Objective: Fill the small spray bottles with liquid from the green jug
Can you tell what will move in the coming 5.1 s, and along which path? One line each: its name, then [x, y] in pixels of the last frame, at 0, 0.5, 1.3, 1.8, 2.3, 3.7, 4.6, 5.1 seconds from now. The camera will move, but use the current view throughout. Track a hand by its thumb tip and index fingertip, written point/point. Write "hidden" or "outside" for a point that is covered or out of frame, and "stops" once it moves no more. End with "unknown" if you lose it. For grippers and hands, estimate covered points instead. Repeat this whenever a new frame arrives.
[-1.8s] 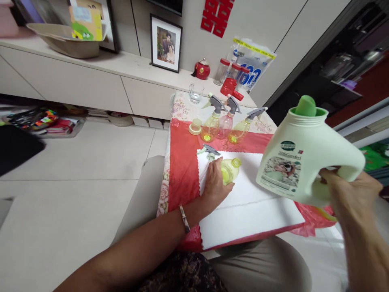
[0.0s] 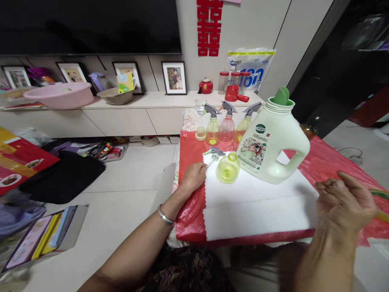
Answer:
grey spray head with green trigger: [216, 152] [250, 162] [332, 183] hidden hidden [241, 150] [247, 152] [249, 154]
left hand: [205, 169]/[208, 172] [212, 169]/[213, 175] [230, 172]/[225, 156] [235, 161]/[233, 154] [236, 162]/[235, 153] [237, 160]/[233, 152] [234, 157]/[233, 151] [232, 159]/[231, 149]
right hand: [330, 184]/[337, 176] [293, 188]/[298, 164] [334, 184]/[353, 171] unknown

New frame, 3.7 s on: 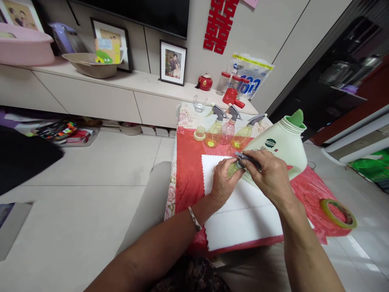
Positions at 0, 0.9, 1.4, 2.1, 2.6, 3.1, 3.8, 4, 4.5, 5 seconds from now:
left hand: [242, 169]/[239, 161] [240, 166]/[239, 160] [238, 167]/[239, 158] [237, 167]/[238, 159] [236, 167]/[240, 159] [234, 168]/[238, 160] stops
right hand: [244, 159]/[242, 154] [244, 168]/[242, 167] [242, 169]/[240, 165] [241, 170]/[240, 164] [239, 169]/[241, 161] [238, 169]/[240, 164] [238, 169]/[239, 163] [235, 169]/[241, 163] stops

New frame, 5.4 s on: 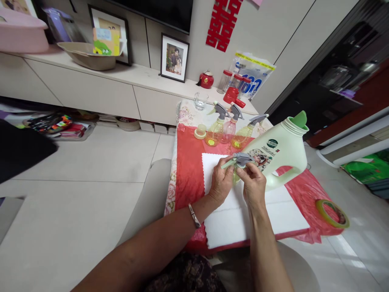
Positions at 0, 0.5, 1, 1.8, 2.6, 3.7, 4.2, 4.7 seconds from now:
yellow spray bottle: [235, 174] [235, 174] [235, 174] [232, 173] [253, 179] [307, 172] [293, 160] [295, 160]
grey spray head with green trigger: [241, 159] [241, 159] [241, 159] [242, 159] [295, 170] [330, 163] [309, 151] [312, 150]
left hand: [234, 166]/[234, 157] [234, 165]/[233, 156] [234, 165]/[233, 156] [226, 167]/[226, 158] [245, 170]/[260, 170] [249, 182]/[251, 180] stops
right hand: [236, 169]/[241, 165] [236, 168]/[241, 166] [236, 168]/[241, 166] [225, 180]/[233, 164] [257, 186]/[270, 167] [306, 166]/[319, 164] [299, 154]/[301, 154] unknown

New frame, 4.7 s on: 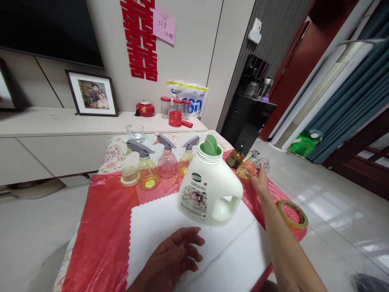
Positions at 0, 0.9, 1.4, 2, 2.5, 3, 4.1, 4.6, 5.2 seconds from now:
pink spray bottle: [167, 164] [167, 164] [167, 164] [165, 165] [165, 144] [162, 180] [196, 257] [188, 247] [185, 234]
grey spray head with pink trigger: [165, 142] [165, 142] [165, 142] [165, 144] [165, 116] [135, 111] [128, 229] [135, 222] [118, 199]
left hand: [186, 245]/[196, 231] [168, 233]/[169, 217] [145, 163]/[154, 151] [163, 150]/[166, 150] [156, 114]/[164, 118] [112, 106]/[130, 118] [147, 257]/[174, 208] [152, 238]/[160, 208] [137, 204]/[133, 194]

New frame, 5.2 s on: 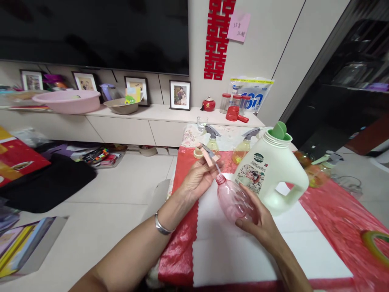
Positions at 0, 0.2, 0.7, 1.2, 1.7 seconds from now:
pink spray bottle: [236, 202] [238, 208] [257, 217] [249, 209] [234, 198]
grey spray head with pink trigger: [208, 154] [193, 148] [200, 166] [203, 171] [204, 171]
left hand: [217, 160]/[213, 155] [200, 151]/[199, 150] [211, 169]/[207, 171] [210, 184]/[208, 177] [249, 214]/[231, 179]
right hand: [236, 217]/[241, 185] [243, 223]/[241, 189] [278, 237]/[252, 193] [265, 225]/[249, 189] [245, 216]/[242, 187]

